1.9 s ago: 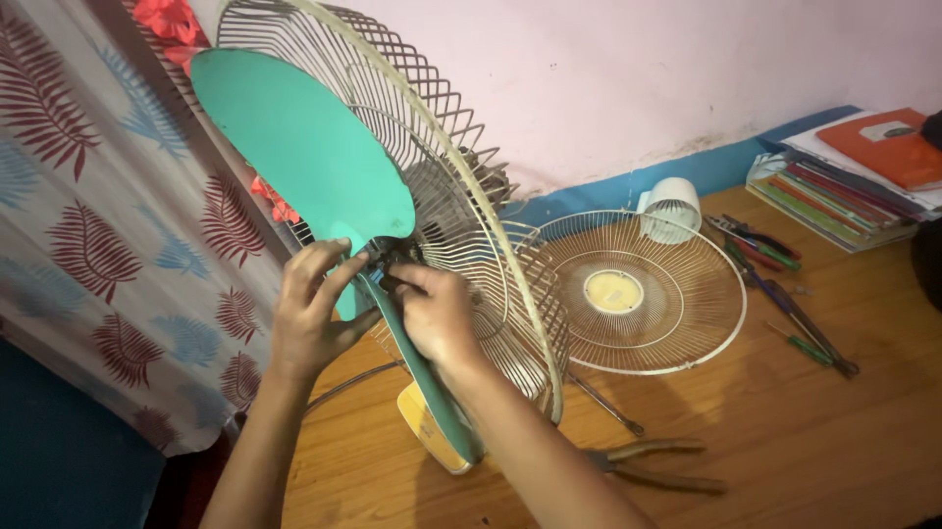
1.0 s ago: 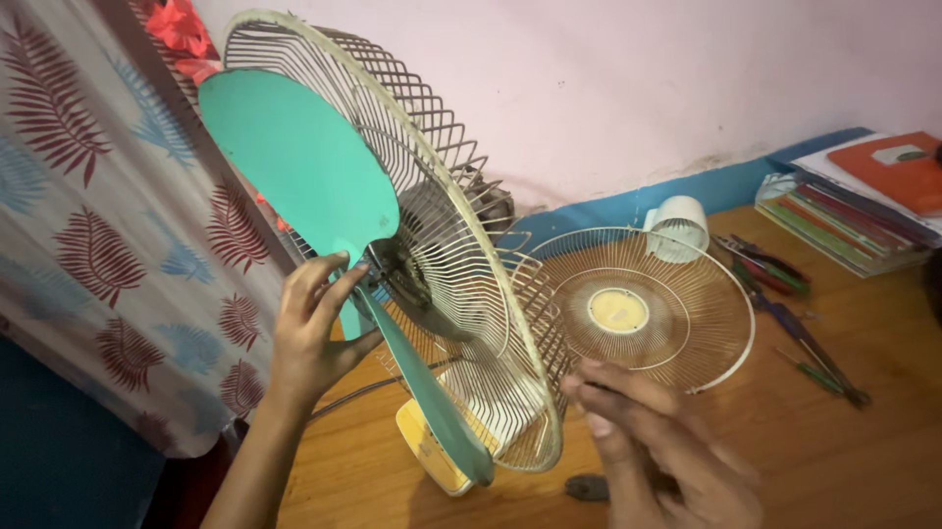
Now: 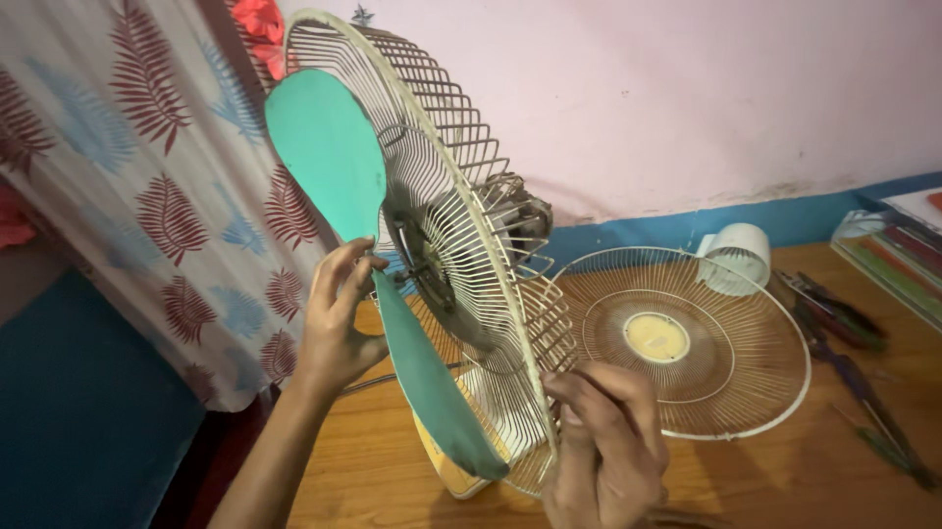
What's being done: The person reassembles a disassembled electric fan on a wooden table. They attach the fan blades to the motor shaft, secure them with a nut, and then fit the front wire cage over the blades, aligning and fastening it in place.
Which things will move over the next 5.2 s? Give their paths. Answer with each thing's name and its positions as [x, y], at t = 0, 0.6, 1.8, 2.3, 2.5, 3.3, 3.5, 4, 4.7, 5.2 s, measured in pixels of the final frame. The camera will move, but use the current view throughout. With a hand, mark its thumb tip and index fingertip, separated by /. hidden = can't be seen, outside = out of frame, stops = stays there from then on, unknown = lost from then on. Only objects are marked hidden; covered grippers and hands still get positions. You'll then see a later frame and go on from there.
green fan blade assembly: [371, 262] [368, 258] [372, 251] [386, 247] [390, 257] [399, 254] [400, 251] [301, 280] [369, 263] [369, 266]
table fan body with rear wire cage: [456, 257] [456, 257] [475, 251] [486, 249] [494, 252] [508, 242] [512, 238] [502, 233] [510, 238] [494, 240]
left hand: [405, 319]/[381, 252] [407, 314]/[377, 245] [353, 222]/[357, 189] [371, 217]/[359, 189] [375, 226]/[336, 218] [396, 247]/[358, 207] [393, 242]/[368, 220] [321, 259]/[290, 219] [365, 249]/[325, 208] [365, 254]/[318, 209]
right hand: [571, 396]/[558, 375] [546, 420]/[529, 400] [521, 153]/[511, 164] [519, 155]/[508, 171] [521, 175]/[508, 170] [561, 172]/[541, 160] [554, 170]/[545, 160] [549, 154]/[534, 141] [549, 161]/[546, 164] [550, 176]/[549, 177]

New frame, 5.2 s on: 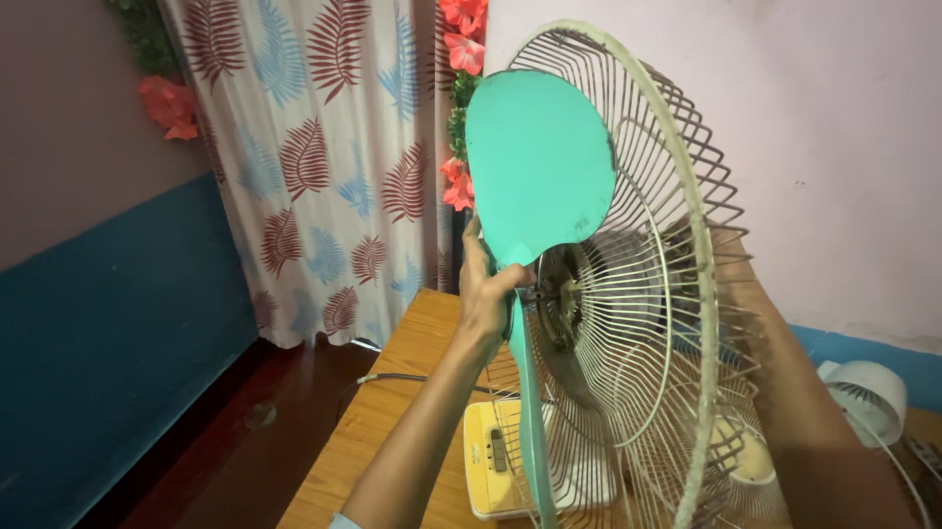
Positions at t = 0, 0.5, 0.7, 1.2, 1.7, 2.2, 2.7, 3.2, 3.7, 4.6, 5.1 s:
green fan blade assembly: [515, 282] [516, 275] [511, 273] [517, 279] [507, 276] [508, 272] [497, 268] [489, 280] [497, 273] [513, 276] [505, 276]
table fan body with rear wire cage: [612, 294] [609, 292] [609, 292] [612, 290] [613, 293] [609, 289] [595, 292] [586, 294] [602, 294] [614, 299] [592, 293]
left hand: [523, 271]/[484, 210] [527, 264]/[482, 225] [522, 262]/[486, 232] [523, 275]/[486, 228] [517, 264]/[492, 231] [524, 254]/[499, 226] [513, 257]/[518, 255] [507, 271]/[506, 256] [510, 259]/[506, 252] [519, 265]/[488, 202] [517, 263]/[488, 216]
right hand: [698, 253]/[695, 254] [694, 254]/[691, 253] [694, 255]/[691, 253] [694, 253]/[691, 251] [691, 251]/[688, 247] [687, 257]/[677, 231] [689, 232]/[672, 226] [679, 233]/[664, 234] [685, 234]/[676, 232] [685, 247]/[684, 240] [670, 230]/[657, 236]

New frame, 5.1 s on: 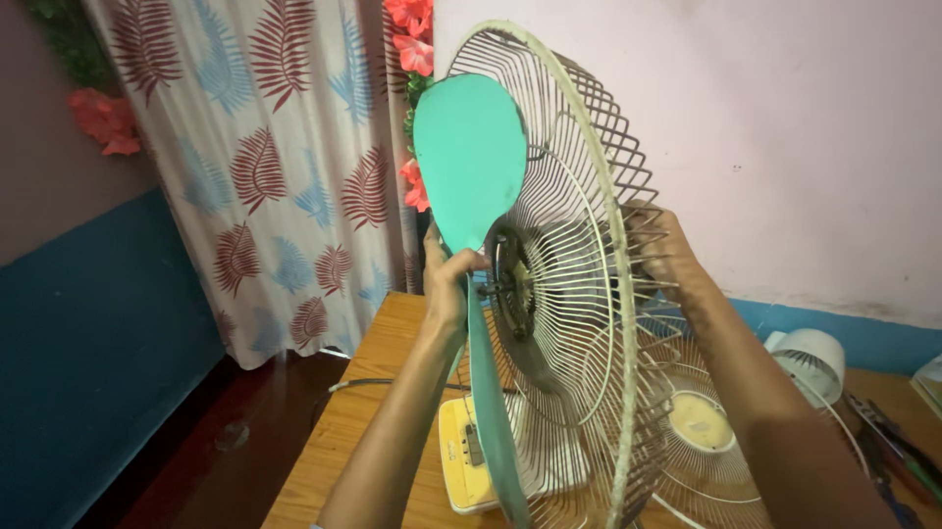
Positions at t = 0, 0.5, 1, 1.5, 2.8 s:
green fan blade assembly: [468, 272] [472, 271] [475, 275] [474, 268] [488, 267]

